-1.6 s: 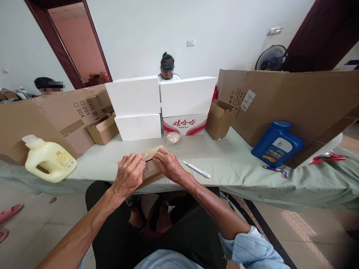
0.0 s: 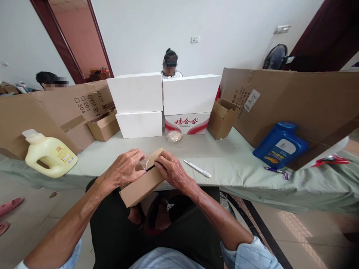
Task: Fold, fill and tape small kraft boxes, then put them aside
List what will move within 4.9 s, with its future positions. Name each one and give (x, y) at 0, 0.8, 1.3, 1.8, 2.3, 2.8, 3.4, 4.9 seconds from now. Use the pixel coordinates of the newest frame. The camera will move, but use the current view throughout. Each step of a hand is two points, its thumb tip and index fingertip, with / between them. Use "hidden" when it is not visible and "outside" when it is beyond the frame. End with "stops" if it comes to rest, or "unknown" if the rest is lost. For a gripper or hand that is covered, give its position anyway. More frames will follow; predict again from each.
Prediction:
strip of clear tape: (144, 163) (142, 159) (129, 150) (141, 156) (148, 156) (144, 153) (146, 154) (151, 155)
left hand: (140, 167)/(141, 164) (140, 159)/(139, 165) (133, 147)/(129, 152) (141, 151)/(140, 160) (145, 154)/(143, 160) (147, 155)/(143, 151) (150, 156)/(143, 149) (151, 157)/(143, 149)
right hand: (155, 162)/(155, 167) (150, 162)/(148, 163) (151, 166)/(149, 165) (150, 161)/(150, 154) (146, 162)/(148, 153) (148, 165)/(150, 154) (148, 162)/(149, 161) (155, 156)/(159, 161)

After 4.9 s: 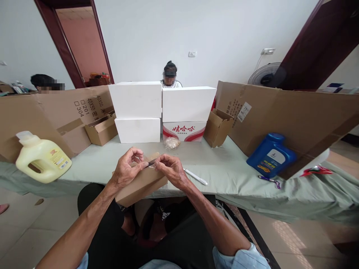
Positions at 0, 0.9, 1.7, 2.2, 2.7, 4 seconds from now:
small kraft box: (141, 185) (141, 185) (138, 182) (135, 184) (137, 177) (130, 186)
strip of clear tape: (150, 161) (148, 158) (175, 139) (172, 141) (170, 142) hidden
left hand: (149, 163)/(142, 155) (148, 159)/(147, 162) (142, 168)/(142, 165) (136, 172)/(138, 168) (138, 165)/(139, 164) (124, 183)/(122, 183)
right hand: (154, 162)/(157, 167) (146, 162)/(144, 158) (175, 138)/(177, 139) (173, 141)/(172, 145) (173, 143)/(170, 143) (149, 191)/(148, 181)

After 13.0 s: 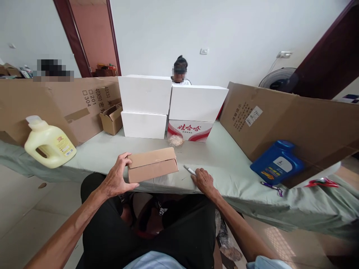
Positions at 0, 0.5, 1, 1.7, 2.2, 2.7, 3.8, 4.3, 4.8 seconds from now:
small kraft box: (153, 164) (153, 166) (153, 166) (148, 166) (148, 163) (147, 167) (147, 165) (149, 163) (243, 128)
white craft knife: (192, 172) (173, 167) (164, 169) (188, 161) (192, 170) (201, 177) stops
left hand: (136, 182)/(131, 164) (136, 182)/(130, 165) (138, 183)/(131, 166) (134, 183)/(128, 167) (134, 181)/(132, 156) (128, 178)/(136, 155) (126, 188)/(131, 159) (134, 160)/(116, 148) (132, 159)/(127, 148)
right hand: (193, 175)/(195, 176) (177, 169)/(174, 171) (170, 170)/(170, 173) (189, 160)/(189, 163) (190, 166)/(189, 164) (153, 176)/(154, 160) (161, 182)/(166, 169) (169, 171)/(170, 161) (237, 162)/(236, 160)

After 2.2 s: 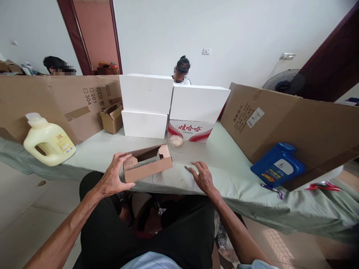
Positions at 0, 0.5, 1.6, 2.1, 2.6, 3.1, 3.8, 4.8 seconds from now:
small kraft box: (148, 163) (147, 167) (147, 165) (149, 163) (245, 130) (229, 135) (221, 133) (221, 130)
white craft knife: (192, 171) (200, 177) stops
left hand: (133, 181)/(131, 155) (127, 178)/(136, 154) (125, 188)/(131, 159) (134, 159)/(116, 147) (132, 158)/(127, 148) (140, 173)/(137, 173) (141, 173)/(139, 175) (136, 164)/(136, 166)
right hand: (190, 167)/(190, 165) (152, 177)/(154, 160) (161, 182)/(166, 169) (169, 172)/(171, 162) (238, 164)/(237, 162) (229, 149)/(227, 150) (219, 145)/(218, 145) (214, 154)/(213, 155)

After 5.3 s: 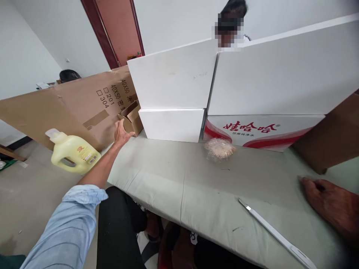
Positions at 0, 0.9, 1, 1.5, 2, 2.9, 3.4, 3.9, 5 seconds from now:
small kraft box: (132, 120) (124, 145) (126, 150) (163, 196) (172, 206) (177, 213) (172, 233) (163, 225) (169, 224)
left hand: (134, 133)/(125, 120) (114, 157)/(112, 157) (113, 165)/(111, 164) (123, 211)/(122, 207) (128, 213)/(128, 198) (145, 222)/(150, 203) (137, 218)/(144, 203) (135, 206)/(140, 200) (136, 238)/(141, 200)

